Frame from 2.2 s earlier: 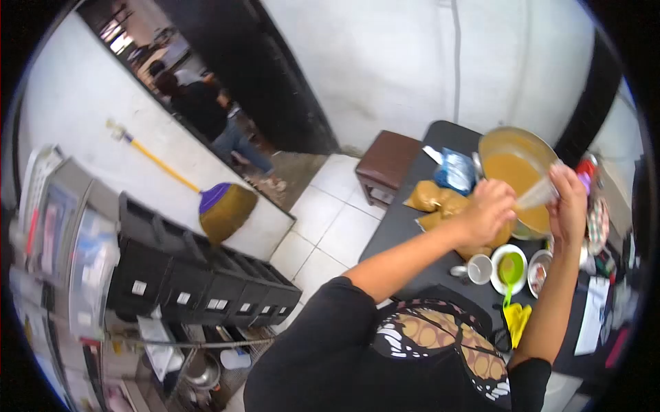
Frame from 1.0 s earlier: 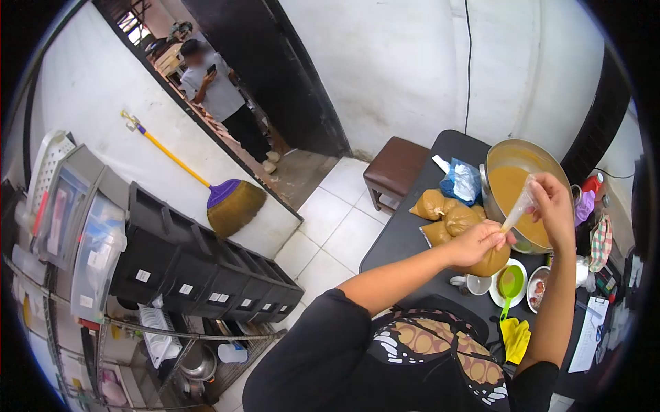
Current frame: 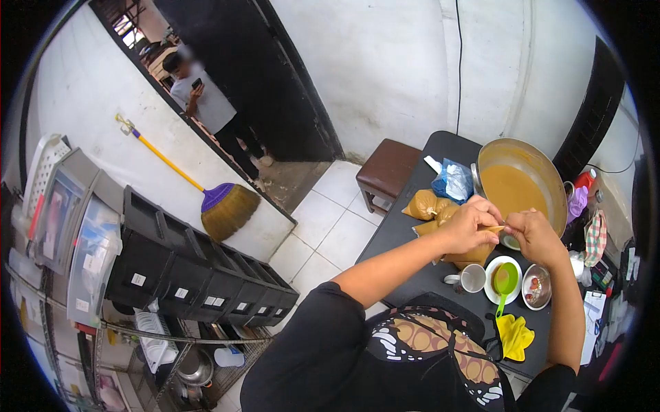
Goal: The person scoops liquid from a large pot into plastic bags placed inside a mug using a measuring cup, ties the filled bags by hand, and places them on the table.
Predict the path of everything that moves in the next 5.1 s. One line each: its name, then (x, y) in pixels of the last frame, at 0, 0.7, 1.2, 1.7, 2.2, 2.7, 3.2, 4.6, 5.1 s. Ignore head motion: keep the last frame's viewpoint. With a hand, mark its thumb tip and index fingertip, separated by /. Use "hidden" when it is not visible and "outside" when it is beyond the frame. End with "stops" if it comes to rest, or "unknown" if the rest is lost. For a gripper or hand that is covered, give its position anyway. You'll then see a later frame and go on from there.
plastic bag filled with brown liquid: (472, 252) (521, 220) (572, 260) (424, 260) (410, 277) (411, 266) (411, 264) (413, 260) (418, 260)
left hand: (497, 244)/(497, 233) (530, 193)/(530, 194) (586, 222)/(589, 217) (412, 249)/(416, 248) (403, 272)/(404, 271) (402, 266)/(404, 264) (406, 264)/(408, 262) (413, 268)/(413, 264) (418, 267)/(418, 264)
right hand: (509, 231)/(511, 233) (535, 208)/(526, 209) (573, 216)/(566, 204) (428, 249)/(428, 243) (411, 270)/(412, 268) (416, 268)/(417, 264) (415, 268)/(417, 264) (418, 266)/(420, 265) (424, 265)/(425, 264)

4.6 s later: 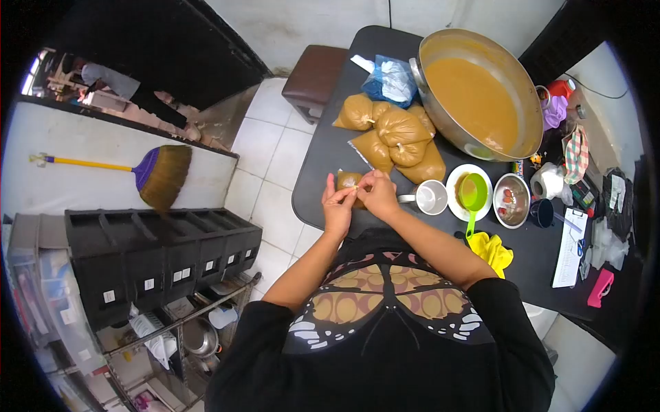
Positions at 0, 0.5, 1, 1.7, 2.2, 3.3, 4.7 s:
plastic bag filled with brown liquid: (350, 186) (355, 186) (355, 183) (361, 183) (389, 179) (363, 197) (363, 197)
left hand: (354, 193)/(354, 188) (359, 192)/(358, 188) (367, 192)/(363, 190) (368, 187)/(366, 185) (390, 168)/(387, 165) (355, 150)/(353, 137) (361, 98)/(372, 103)
right hand: (359, 191)/(362, 188) (365, 188)/(367, 188) (369, 187)/(372, 187) (370, 186)/(373, 183) (441, 159)/(442, 152) (458, 176)/(458, 169) (427, 145)/(434, 116)

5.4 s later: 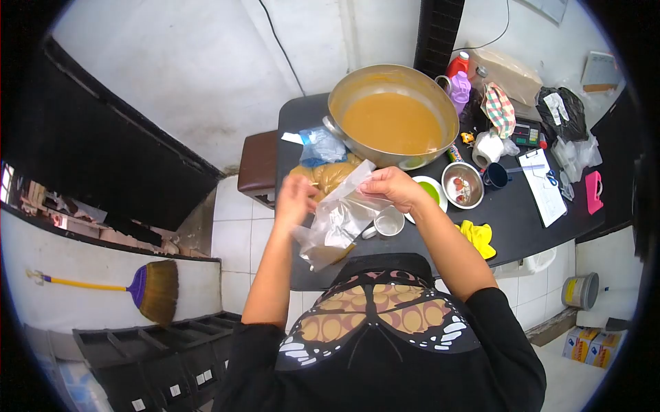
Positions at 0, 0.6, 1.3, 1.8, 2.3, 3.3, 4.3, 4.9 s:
clear plastic bag: (338, 214) (370, 201) (380, 197) (391, 187) (391, 190) (393, 218) stops
left hand: (305, 178)/(310, 183) (348, 192)/(344, 187) (370, 212)/(375, 205) (368, 195)/(374, 180) (370, 194)/(375, 179) (366, 228)/(365, 216) (375, 227)/(369, 211) (380, 227)/(372, 214)
right hand: (362, 187)/(358, 185) (381, 176)/(376, 178) (391, 185)/(389, 178) (396, 188)/(390, 173) (392, 191)/(383, 182) (384, 232)/(386, 227) (381, 234)/(380, 232) (385, 235)/(385, 233)

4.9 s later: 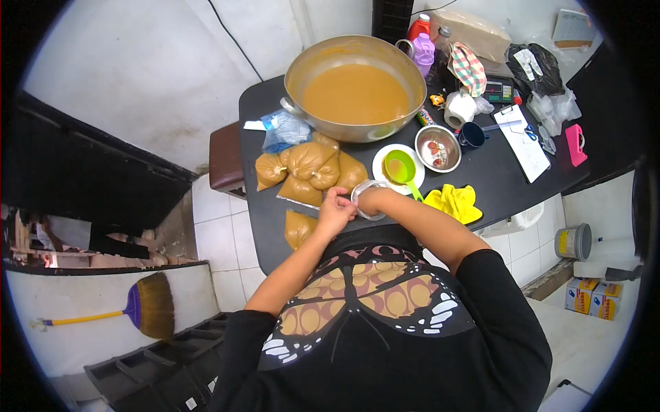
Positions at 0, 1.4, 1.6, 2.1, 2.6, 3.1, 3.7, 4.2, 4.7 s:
clear plastic bag: (368, 198) (385, 195) (385, 195) (385, 195) (385, 195) (385, 195) (385, 195) (385, 195) (372, 199)
single red grape: hidden hidden hidden (430, 163) (411, 162) (393, 164) hidden hidden hidden
left hand: (355, 204)/(346, 192) (333, 196)/(327, 184) (345, 188)/(345, 185) (430, 172)/(429, 152) (415, 167)/(412, 159) (394, 167)/(393, 161) outside/(478, 374) (347, 201)/(348, 195) (358, 214)/(359, 194)
right hand: (363, 211)/(363, 209) (435, 149)/(441, 151) (436, 149)/(441, 151) (442, 157)/(441, 154) (431, 157)/(435, 158) (445, 154)/(448, 154) (455, 148)/(454, 144) (418, 187)/(417, 190) (391, 200)/(385, 190)

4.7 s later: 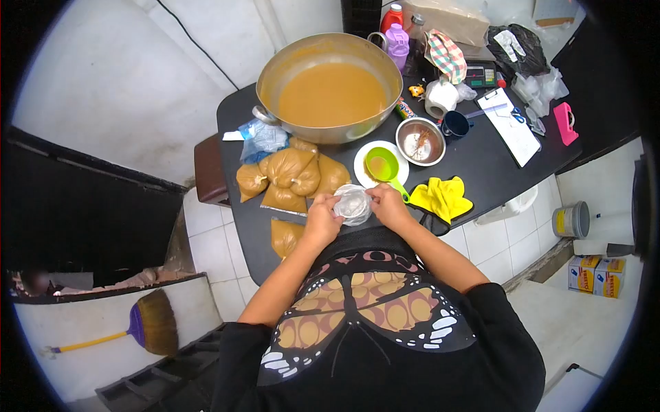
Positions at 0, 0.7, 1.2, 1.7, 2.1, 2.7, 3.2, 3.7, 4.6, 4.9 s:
clear plastic bag: (352, 204) (348, 200) (348, 200) (350, 199) (350, 197) (350, 196) (350, 197) (337, 196) (271, 168) (250, 163)
white mug: (352, 207) (349, 202) (348, 202) (349, 202) (349, 199) (350, 198) (350, 199) (337, 198) (273, 171) (252, 166)
green measuring cup: (382, 165) (382, 165) (382, 165) (382, 165) (382, 165) (382, 165) (382, 165) (383, 164) (330, 82) (322, 86)
left hand: (341, 219)/(340, 199) (341, 219)/(333, 192) (340, 219)/(327, 199) (345, 220)/(333, 205) (347, 219)/(329, 199) (347, 219)/(328, 204) (340, 216)/(339, 219) (322, 217)/(325, 222) (266, 207)/(273, 212) (249, 204)/(257, 208)
right hand: (374, 201)/(367, 191) (367, 196)/(361, 187) (370, 210)/(365, 192) (366, 216)/(364, 194) (366, 211)/(366, 190) (381, 214)/(369, 196) (395, 189)/(397, 175) (403, 179)/(405, 171) (351, 81)/(347, 78) (335, 89)/(336, 89)

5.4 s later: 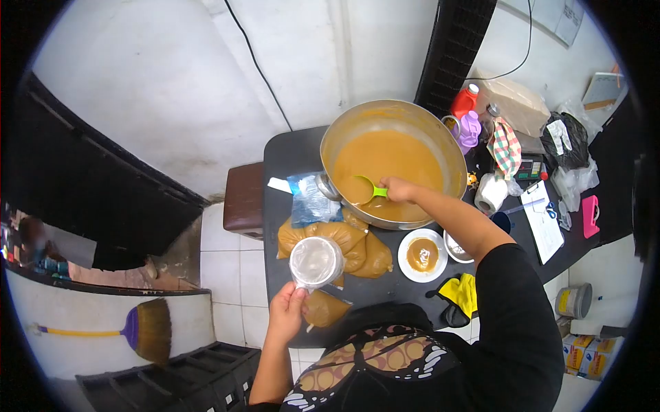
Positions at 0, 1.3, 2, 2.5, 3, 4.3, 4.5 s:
clear plastic bag: (315, 261) (346, 266) (376, 212) (396, 179) (400, 164) (401, 159) (400, 158)
white mug: (317, 263) (349, 270) (377, 220) (394, 189) (399, 177) stops
green measuring cup: (359, 190) (426, 200) (449, 220) (447, 150) (426, 134) (426, 121) (427, 119)
left hand: (301, 288)/(308, 292) (327, 293)/(333, 302) (353, 239)/(355, 249) (375, 198)/(371, 207) (383, 183)/(379, 193) (384, 177)/(382, 190) (384, 176)/(382, 189)
right hand: (387, 197)/(380, 191) (453, 221)/(453, 215) (473, 242)/(475, 234) (489, 177)/(487, 171) (475, 148)/(475, 141) (475, 128)/(475, 118) (476, 127)/(473, 115)

